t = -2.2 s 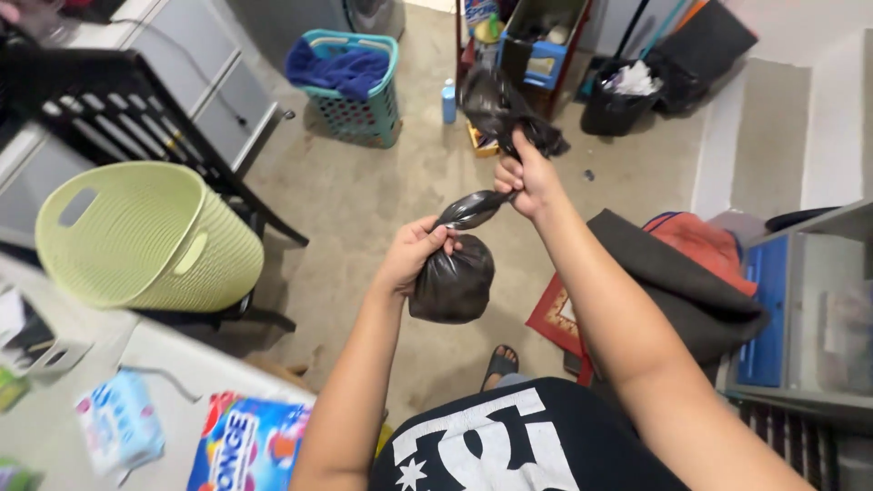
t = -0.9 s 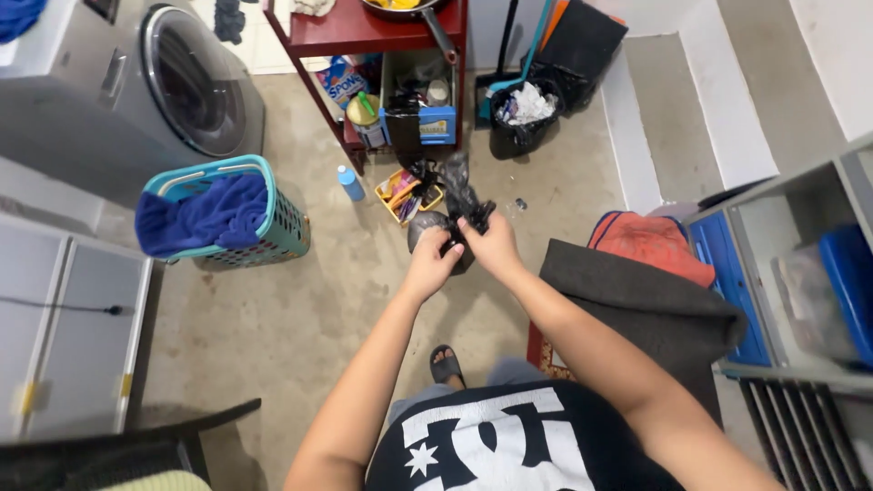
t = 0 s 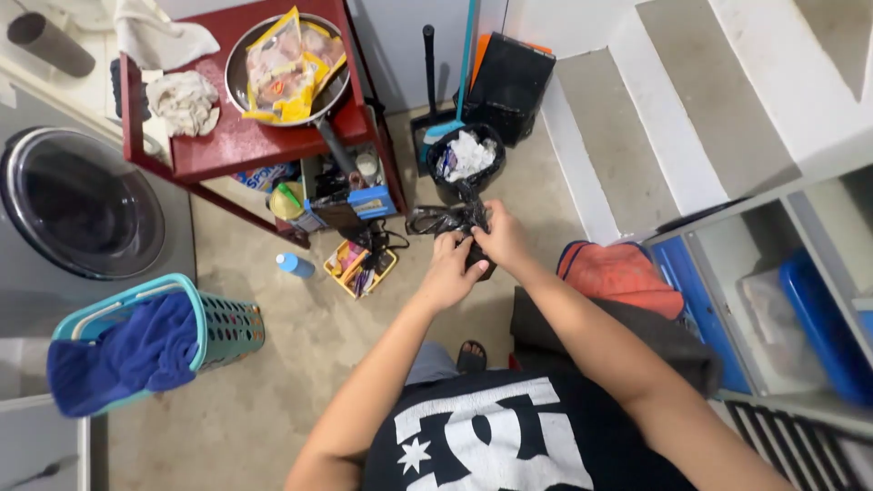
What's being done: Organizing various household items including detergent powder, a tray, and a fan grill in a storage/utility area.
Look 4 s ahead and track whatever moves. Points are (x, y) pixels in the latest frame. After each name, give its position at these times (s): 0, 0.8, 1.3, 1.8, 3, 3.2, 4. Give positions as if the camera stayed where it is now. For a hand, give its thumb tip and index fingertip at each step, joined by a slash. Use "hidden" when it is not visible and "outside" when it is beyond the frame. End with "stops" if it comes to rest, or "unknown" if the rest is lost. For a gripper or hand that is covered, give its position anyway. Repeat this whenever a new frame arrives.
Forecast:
small black trash bag: (468, 235) (506, 115) (520, 108) (513, 96) (522, 84) (536, 71) (548, 17)
left hand: (485, 266)/(473, 240) (506, 117)/(500, 106) (475, 100)/(473, 100) (477, 104)/(476, 103) (474, 94)/(475, 98) (484, 86)/(484, 90) (513, 43)/(508, 47)
right hand: (474, 228)/(483, 208) (511, 120)/(516, 118) (531, 95)/(534, 95) (522, 81)/(523, 86) (541, 68)/(540, 76) (553, 54)/(550, 61) (562, 9)/(559, 15)

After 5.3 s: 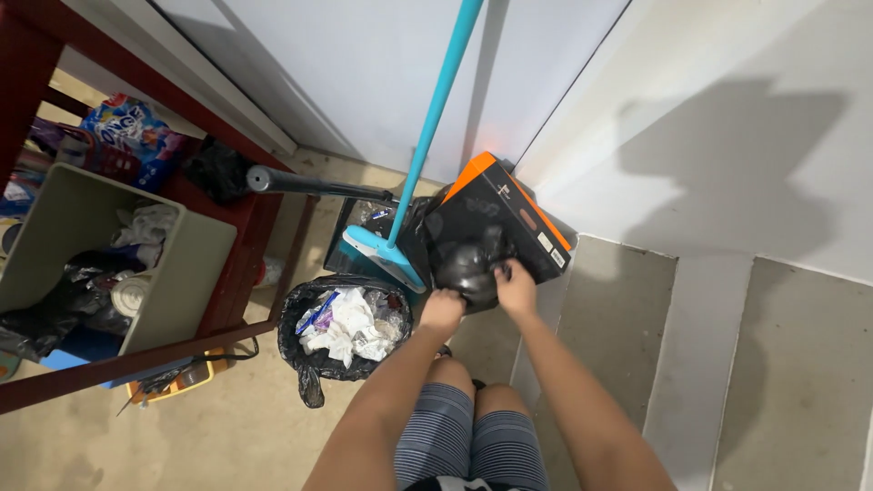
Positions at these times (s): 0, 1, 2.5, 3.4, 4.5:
small black trash bag: (468, 269) (427, 379) hidden hidden hidden
left hand: (458, 310)/(460, 308) (398, 405)/(400, 399) outside outside outside
right hand: (495, 268)/(502, 262) (425, 372)/(416, 355) outside outside outside

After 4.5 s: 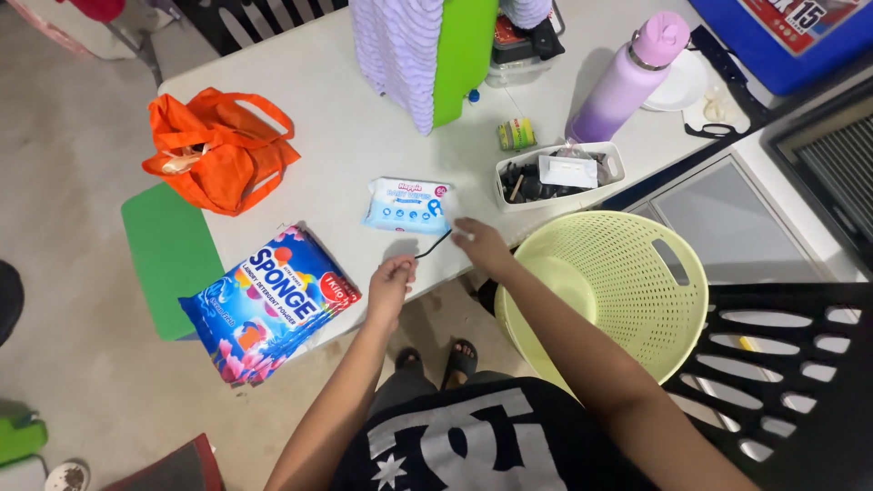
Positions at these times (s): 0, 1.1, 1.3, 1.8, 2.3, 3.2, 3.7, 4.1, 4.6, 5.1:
small translucent plastic pouch: (430, 259) (444, 256) (448, 262) (481, 263) (493, 263) (482, 249) (583, 221) (593, 216) (605, 214) (599, 212)
left hand: (407, 266)/(414, 262) (433, 233)/(438, 223) (443, 241)/(445, 221) (477, 264)/(473, 240) (483, 252)/(478, 249) (483, 249)/(476, 194) (568, 208)/(572, 212) (558, 225)/(563, 205) (554, 247)/(564, 246) (561, 215)/(566, 212)
right hand: (454, 236)/(456, 223) (465, 235)/(464, 234) (471, 242)/(473, 239) (501, 256)/(510, 249) (489, 262)/(500, 249) (485, 244)/(481, 236) (591, 237)/(589, 229) (606, 222)/(620, 213) (598, 236)/(609, 214) (592, 237)/(595, 223)

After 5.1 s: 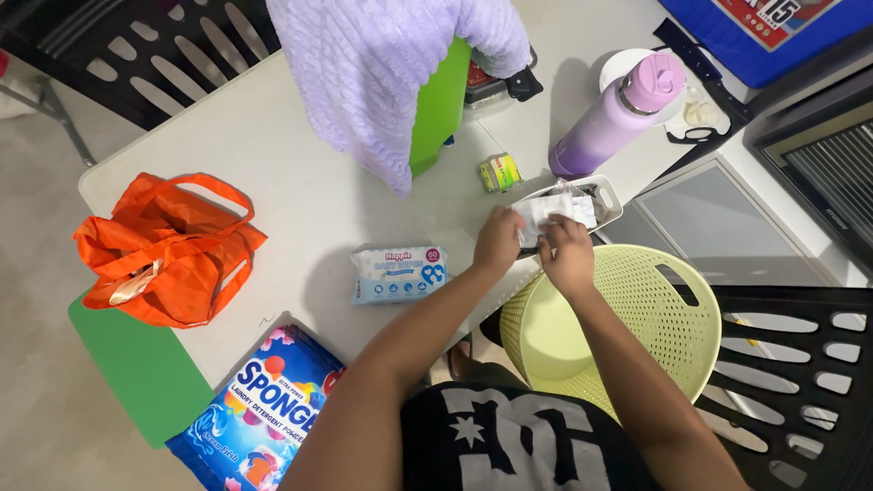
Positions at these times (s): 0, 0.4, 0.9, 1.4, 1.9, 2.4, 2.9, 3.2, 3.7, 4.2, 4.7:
small translucent plastic pouch: (543, 215) (544, 216) outside stops
narrow white basket of small items: (562, 211) (562, 211) (551, 212) (554, 227) (399, 313) (184, 435) outside outside outside outside outside
left hand: (511, 224)/(515, 221) (516, 254)/(520, 246) (505, 224)/(504, 241) (508, 252)/(503, 268) (373, 347)/(379, 346) (211, 452)/(217, 423) outside outside outside outside outside
right hand: (542, 240)/(541, 227) (543, 242)/(541, 226) (592, 194)/(619, 181) (627, 208)/(627, 201) (498, 243)/(497, 237) (305, 307)/(301, 299) outside outside outside outside outside

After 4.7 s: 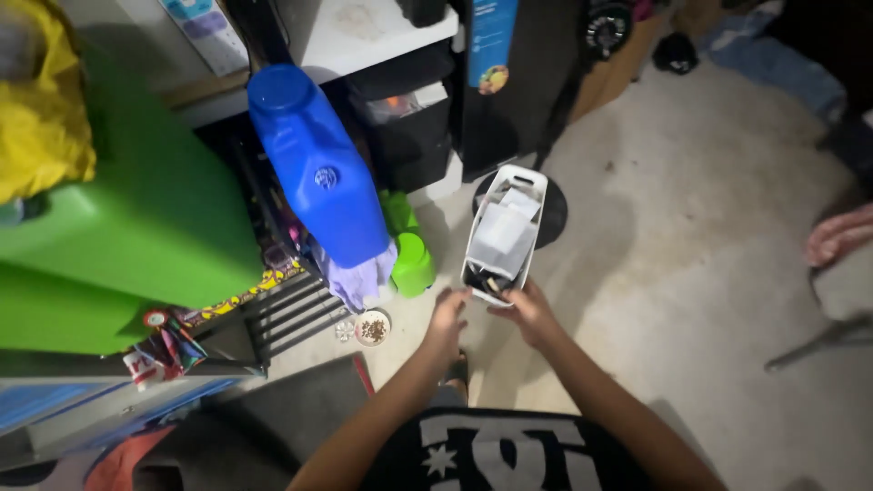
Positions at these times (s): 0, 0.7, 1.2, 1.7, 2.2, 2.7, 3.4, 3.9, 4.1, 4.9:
narrow white basket of small items: (503, 236) (462, 117) (479, 108) (487, 111) (491, 104) (475, 101) (422, 91) (414, 82) (413, 90) (403, 69)
black rectangular tray: (398, 71) (398, 71) (398, 80) (411, 116) (451, 134) (492, 143) (439, 112) (402, 107) stops
left hand: (466, 289)/(450, 289) (412, 126)/(399, 106) (399, 107)/(394, 101) (424, 179)/(424, 176) (475, 201)/(476, 198) (518, 199)/(518, 195) (444, 141)/(445, 133) (405, 135)/(408, 120) (406, 135)/(410, 124) (412, 137)/(414, 130)
right hand: (506, 287)/(500, 266) (489, 142)/(478, 137) (503, 127)/(491, 125) (513, 132)/(501, 129) (526, 118)/(509, 117) (508, 113)/(494, 117) (430, 87)/(426, 89) (427, 63)/(418, 72) (411, 65)/(423, 73) (403, 89)/(389, 59)

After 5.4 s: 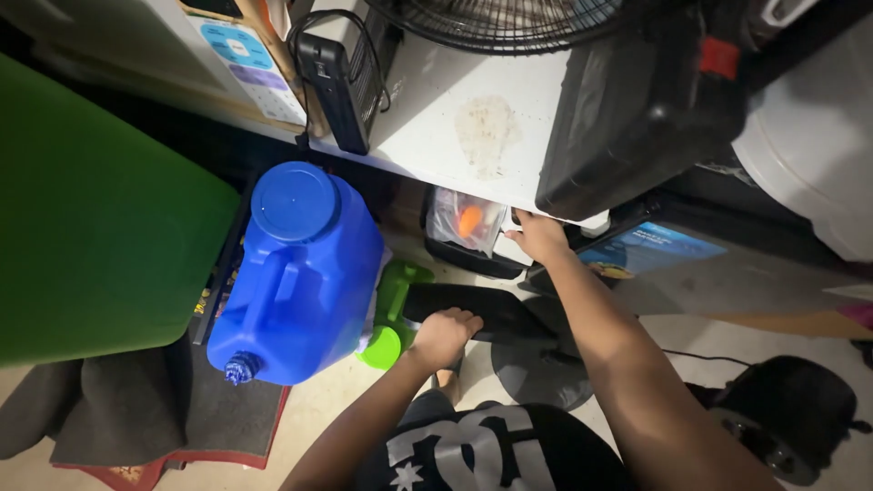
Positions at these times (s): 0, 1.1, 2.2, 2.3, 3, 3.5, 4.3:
narrow white basket of small items: (518, 221) (548, 241) hidden hidden hidden hidden hidden
black rectangular tray: (475, 311) (486, 398) (482, 338) (480, 336) (473, 278) (473, 242) (485, 222)
left hand: (464, 340)/(477, 328) outside (428, 438)/(444, 418) (423, 436)/(440, 416) (420, 352)/(436, 326) (431, 286)/(445, 263) (448, 219)/(450, 201)
right hand: (506, 235)/(517, 209) (545, 400)/(537, 381) (542, 357)/(538, 343) (537, 356)/(535, 343) (531, 288)/(528, 279) (538, 246)/(535, 240) (552, 239)/(533, 252)

